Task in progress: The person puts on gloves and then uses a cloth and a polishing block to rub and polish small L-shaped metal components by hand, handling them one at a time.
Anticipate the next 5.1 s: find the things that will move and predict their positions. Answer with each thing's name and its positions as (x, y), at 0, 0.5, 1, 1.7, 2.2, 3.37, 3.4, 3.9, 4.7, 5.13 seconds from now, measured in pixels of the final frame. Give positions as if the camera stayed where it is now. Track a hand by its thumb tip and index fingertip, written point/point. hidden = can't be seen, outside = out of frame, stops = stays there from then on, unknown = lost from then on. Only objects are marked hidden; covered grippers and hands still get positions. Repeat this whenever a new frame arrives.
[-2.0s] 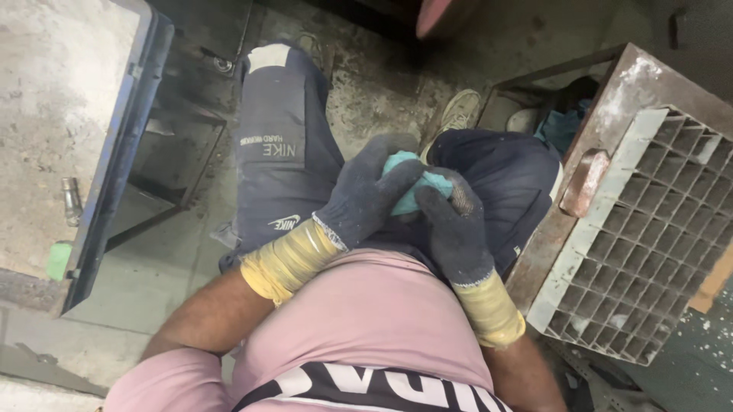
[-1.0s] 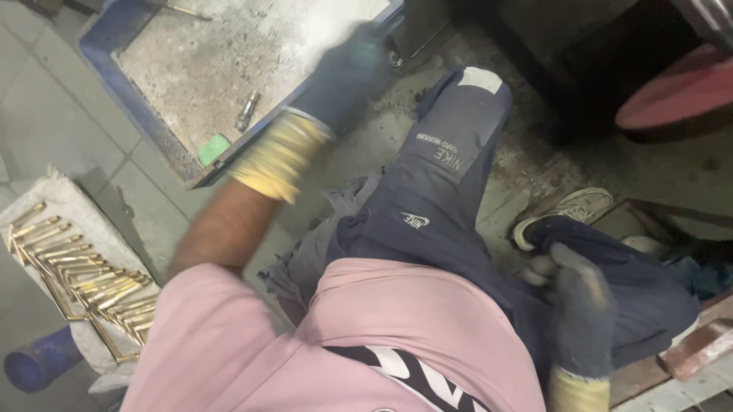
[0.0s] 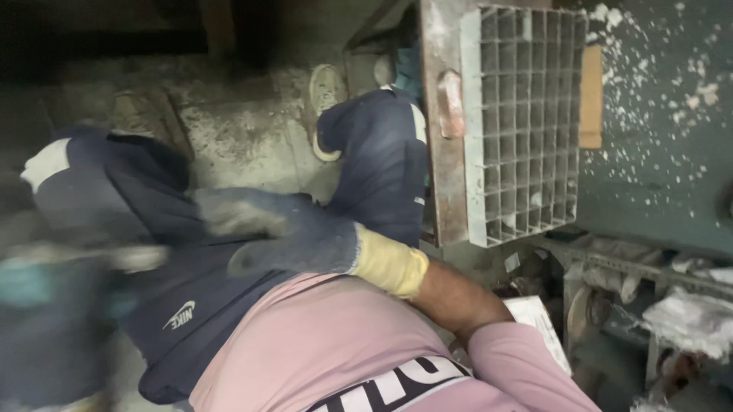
teal cloth: (29, 283) (164, 214) (182, 214) (203, 219) (195, 217) (204, 201) (207, 200) (193, 181) (169, 251) (230, 273)
reddish-brown polishing block: (451, 105) (451, 105) (534, 107) (336, 126) (313, 102) (532, 83) (555, 81) (502, 81) hidden hidden
small metal cylinder: (137, 259) (505, 170) (513, 176) (533, 192) (533, 192) hidden hidden hidden hidden hidden
left hand: (129, 238)/(103, 209) (196, 203)/(183, 189) (207, 198)/(193, 189) (226, 204)/(208, 181) (220, 201)/(202, 179) (228, 185)/(213, 174) (230, 183)/(214, 171) (214, 167)/(196, 147) (185, 245)/(172, 222) (240, 271)/(233, 252)
right hand: (241, 254)/(218, 196) (488, 178)/(496, 161) (503, 132)/(538, 114) (340, 144)/(330, 134) (313, 92)/(305, 86) (510, 105)/(499, 82) (517, 104)/(515, 77) (516, 78)/(547, 62) (305, 130)/(304, 126) (312, 123)/(324, 136)

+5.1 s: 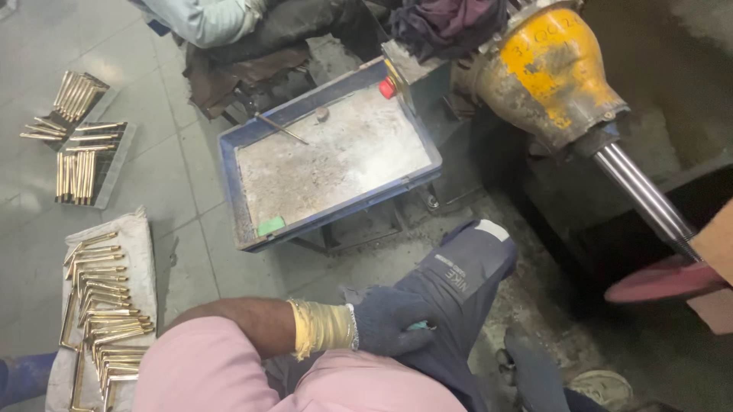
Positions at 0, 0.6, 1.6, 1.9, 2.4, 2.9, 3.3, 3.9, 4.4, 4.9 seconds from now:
right hand: (514, 330)/(508, 344) (513, 337)/(506, 345) (515, 351)/(509, 347) (516, 338)/(508, 348) (510, 336)/(503, 345) (510, 347)/(506, 342) (512, 343)/(507, 341) (511, 348)/(507, 349) (513, 339)/(505, 349) (525, 348)/(516, 356)

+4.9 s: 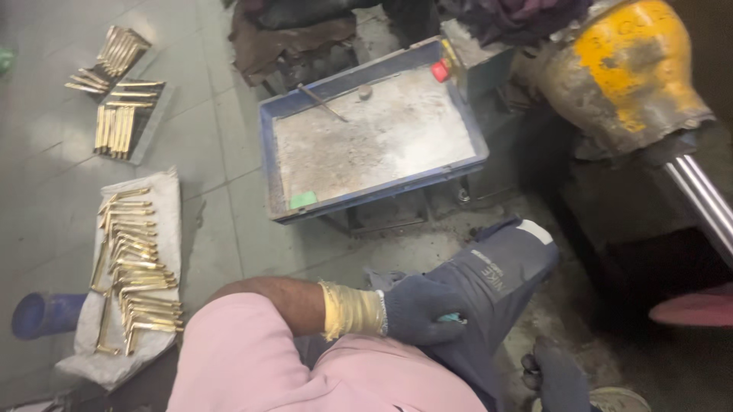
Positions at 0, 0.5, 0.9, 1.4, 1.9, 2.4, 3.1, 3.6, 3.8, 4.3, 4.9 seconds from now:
right hand: (541, 346)/(531, 353) (538, 343)/(528, 346) (532, 347)/(527, 348) (528, 350)/(525, 347) (530, 353)/(527, 342) (531, 350)/(530, 340) (526, 351)/(522, 350) (525, 350)/(522, 353) (527, 350)/(527, 347) (529, 345)/(524, 348) (529, 343)/(522, 350)

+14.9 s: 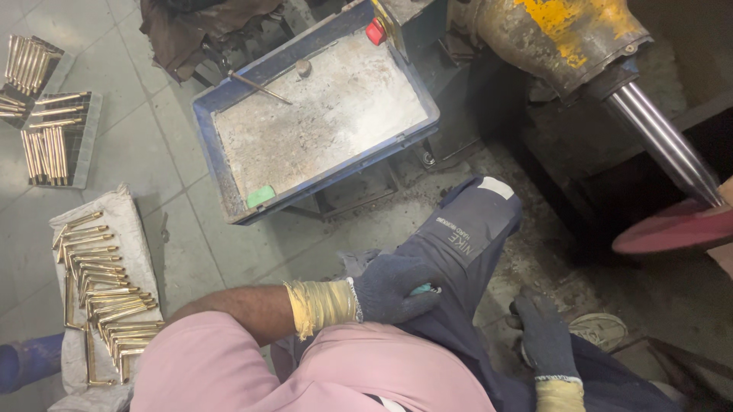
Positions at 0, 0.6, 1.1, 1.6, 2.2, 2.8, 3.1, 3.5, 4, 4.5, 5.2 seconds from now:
right hand: (518, 309)/(515, 315) (515, 310)/(510, 310) (520, 303)/(511, 311) (519, 315)/(519, 312) (529, 319)/(526, 309) (521, 316)/(519, 308) (519, 314)/(518, 309) (519, 310)/(515, 312) (520, 313)/(515, 317) (522, 315)/(516, 312) (519, 319)/(515, 313)

